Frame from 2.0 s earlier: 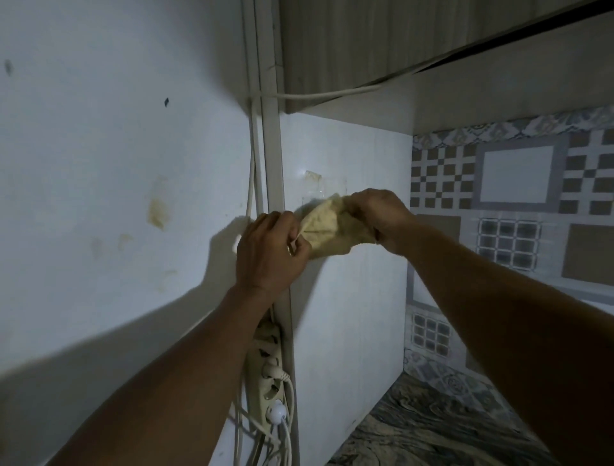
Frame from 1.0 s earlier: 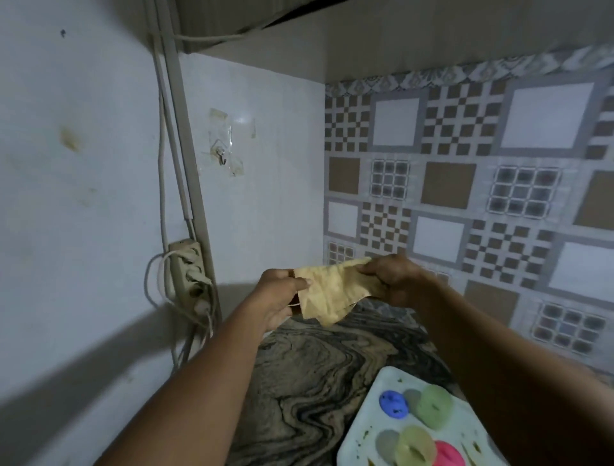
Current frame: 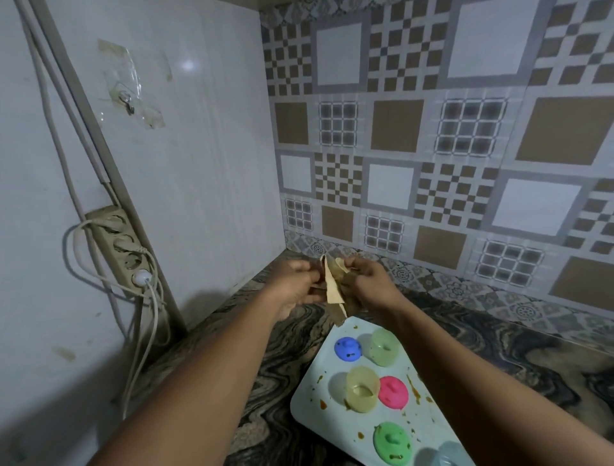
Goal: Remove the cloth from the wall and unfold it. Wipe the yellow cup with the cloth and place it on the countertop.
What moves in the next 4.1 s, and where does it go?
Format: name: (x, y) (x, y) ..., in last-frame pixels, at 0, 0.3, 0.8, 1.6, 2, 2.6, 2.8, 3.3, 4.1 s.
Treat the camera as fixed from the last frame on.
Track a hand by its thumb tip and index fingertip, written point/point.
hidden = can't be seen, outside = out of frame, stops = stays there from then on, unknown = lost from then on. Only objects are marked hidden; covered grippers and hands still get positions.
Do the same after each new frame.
yellow cloth: (334, 286) (347, 291) (379, 294) (405, 356) (360, 338) (319, 358) (307, 343) (311, 317) (311, 318)
translucent yellow cup: (362, 388) (362, 388) (362, 388) (368, 384) (358, 370) (305, 336) (284, 331) (293, 295) (300, 294)
left hand: (320, 278)/(320, 271) (338, 275)/(329, 279) (367, 279)/(356, 281) (370, 398)/(369, 389) (352, 355)/(359, 367) (293, 324)/(300, 321) (289, 305)/(289, 312) (291, 280)/(297, 278) (304, 274)/(310, 277)
right hand: (346, 280)/(332, 275) (358, 276)/(344, 283) (384, 282)/(372, 279) (415, 363)/(404, 351) (367, 336)/(353, 331) (320, 331)/(298, 340) (304, 312)/(291, 319) (312, 282)/(295, 289) (321, 281)/(305, 290)

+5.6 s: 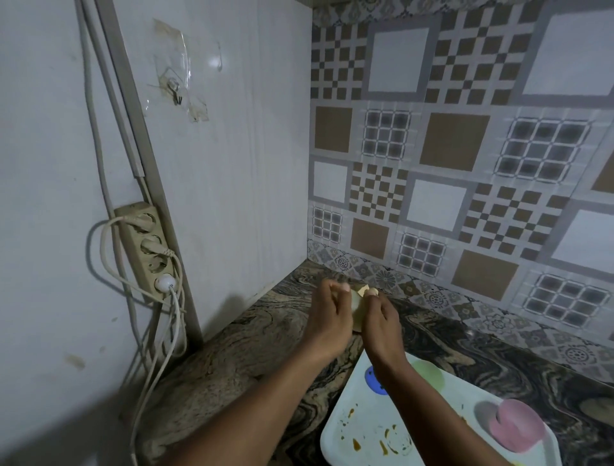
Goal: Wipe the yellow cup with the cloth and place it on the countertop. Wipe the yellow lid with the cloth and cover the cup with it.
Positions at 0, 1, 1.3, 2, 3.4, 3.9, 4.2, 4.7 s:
yellow cloth: (364, 292) (365, 287) (365, 286) (350, 295) (371, 343) (353, 401) (405, 373) (572, 415)
translucent yellow cup: (356, 307) (348, 297) (347, 296) (335, 297) (305, 347) (292, 402) stops
left hand: (348, 282)/(346, 292) (359, 305)/(348, 276) (352, 311)/(346, 273) (344, 310)/(337, 280) (309, 362)/(317, 322) (294, 416)/(300, 370) (341, 386)/(338, 345) outside/(510, 455)
right hand: (373, 289)/(353, 297) (376, 277)/(357, 283) (372, 275)/(356, 278) (359, 273)/(344, 281) (380, 325)/(361, 332) (355, 397)/(349, 390) (404, 359)/(391, 361) (603, 383)/(553, 391)

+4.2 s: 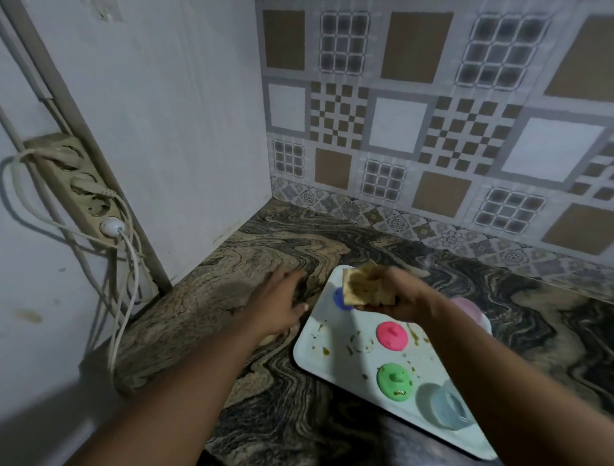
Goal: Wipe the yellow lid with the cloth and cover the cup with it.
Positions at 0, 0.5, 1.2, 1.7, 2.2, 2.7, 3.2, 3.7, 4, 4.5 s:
yellow cloth: (366, 286) (503, 300) (482, 277) (381, 257) (361, 260) (370, 269) (380, 298) (377, 292) (369, 281) (381, 287)
yellow lid: (465, 361) (465, 361) (451, 325) (360, 285) (354, 280) (360, 274) (361, 317) (366, 313) (361, 304) (361, 310)
left hand: (309, 304)/(304, 270) (469, 348)/(452, 339) (448, 320)/(448, 312) (354, 286)/(351, 280) (349, 275)/(346, 268) (360, 277)/(355, 274) (355, 266)/(351, 296) (357, 278)/(358, 293) (358, 269)/(359, 291) (362, 283)/(365, 287)
right hand: (364, 274)/(354, 278) (530, 271)/(490, 284) (493, 260)/(478, 261) (384, 243)/(374, 247) (360, 261)/(350, 260) (368, 270)/(364, 260) (369, 301)/(357, 294) (369, 290)/(364, 289) (367, 279)/(363, 279) (372, 288)/(367, 281)

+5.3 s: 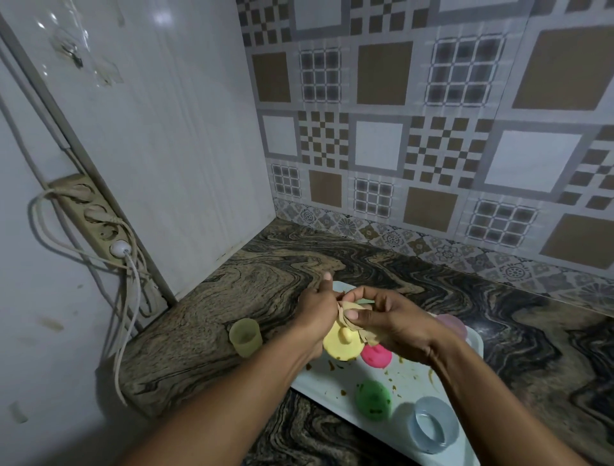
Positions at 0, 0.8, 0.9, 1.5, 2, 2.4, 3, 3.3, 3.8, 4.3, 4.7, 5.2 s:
yellow cloth: (358, 318) (352, 320) (355, 311) (346, 287) (342, 290) (337, 292) (333, 277) (334, 289) (333, 280) (325, 278) (350, 283) (328, 285)
yellow lid: (343, 339) (332, 304) (333, 307) (332, 299) (322, 297) (317, 296) (314, 289) (317, 299) (316, 289) (309, 284) (289, 270) (307, 286)
left hand: (328, 271)/(349, 297) (284, 255)/(318, 278) (297, 254)/(324, 284) (305, 242)/(329, 279) (302, 243)/(326, 277) (288, 253)/(311, 280) (284, 238)/(306, 262) (293, 247)/(312, 278) (300, 243)/(321, 269) (279, 244)/(302, 263) (256, 262)/(274, 261) (318, 279)/(317, 272)
right hand: (346, 318)/(338, 305) (347, 304)/(345, 295) (346, 295)/(347, 292) (343, 285)/(344, 283) (335, 288)/(340, 282) (328, 287)/(336, 284) (327, 275)/(328, 276) (331, 284)/(333, 284) (329, 273)/(331, 275) (320, 274)/(324, 273) (360, 276)/(361, 277) (330, 260)/(332, 267)

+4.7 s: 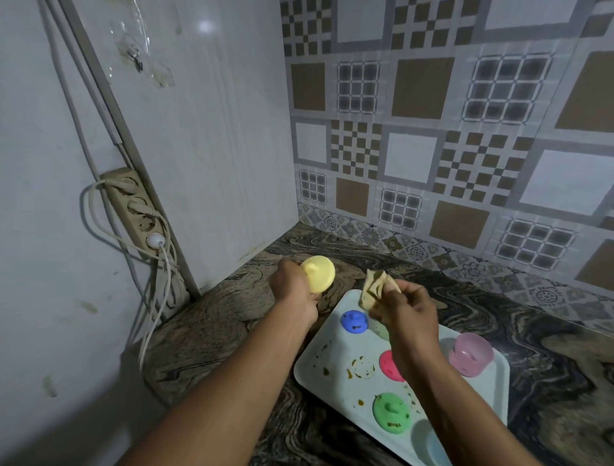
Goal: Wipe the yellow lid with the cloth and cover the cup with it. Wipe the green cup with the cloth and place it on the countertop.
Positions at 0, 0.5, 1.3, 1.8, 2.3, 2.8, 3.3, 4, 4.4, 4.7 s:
yellow cloth: (377, 291) (356, 291) (308, 289) (301, 329) (298, 333) (297, 335) (295, 338) (306, 338) (384, 316) (431, 318)
yellow lid: (318, 274) (338, 290) (270, 287) (260, 325) (255, 331) (258, 333) (258, 333) (262, 333) stops
translucent green cup: (378, 328) (378, 328) (378, 328) (378, 328) (378, 328) (378, 328) (378, 328) (378, 328) (378, 328) (392, 319)
left hand: (285, 263)/(302, 264) (347, 284)/(346, 277) (276, 283)/(274, 279) (270, 322)/(269, 317) (264, 329)/(266, 321) (269, 341)/(269, 324) (273, 348)/(265, 324) (282, 342)/(277, 323) (316, 300)/(319, 282) (385, 327)/(392, 310)
right hand: (388, 285)/(389, 286) (360, 267)/(361, 274) (311, 277)/(308, 282) (305, 320)/(303, 323) (300, 322)/(302, 326) (302, 321)/(297, 330) (301, 327)/(295, 334) (312, 326)/(302, 331) (396, 291)/(378, 299) (440, 310)/(426, 303)

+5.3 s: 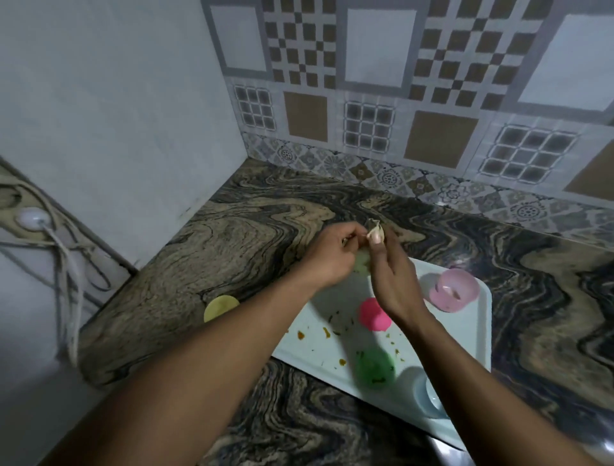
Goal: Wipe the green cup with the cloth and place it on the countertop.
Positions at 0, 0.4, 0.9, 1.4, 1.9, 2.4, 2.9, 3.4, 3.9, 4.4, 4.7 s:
yellow cloth: (375, 233) (363, 286) (355, 287) (351, 277) (351, 221) (351, 222) (359, 214) (344, 224) (336, 226) (335, 224) hidden
translucent green cup: (363, 258) (355, 260) (343, 262) (336, 252) (338, 246) (335, 251) (337, 236) (323, 246) (313, 251) stops
left hand: (359, 237)/(369, 244) (353, 234)/(357, 239) (345, 241)/(350, 244) (339, 231)/(344, 228) (339, 201)/(334, 232) (345, 215)/(339, 231) (339, 241)/(334, 221) (333, 265)/(330, 221) (328, 267)/(319, 220) (325, 262)/(316, 230) (331, 260)/(318, 224)
right hand: (373, 233)/(365, 229) (364, 245)/(342, 257) (355, 240)/(328, 255) (358, 222)/(338, 236) (355, 217)/(352, 248) (360, 220)/(342, 237) (369, 207)/(346, 219) (350, 214)/(333, 234) (341, 216)/(326, 236) stops

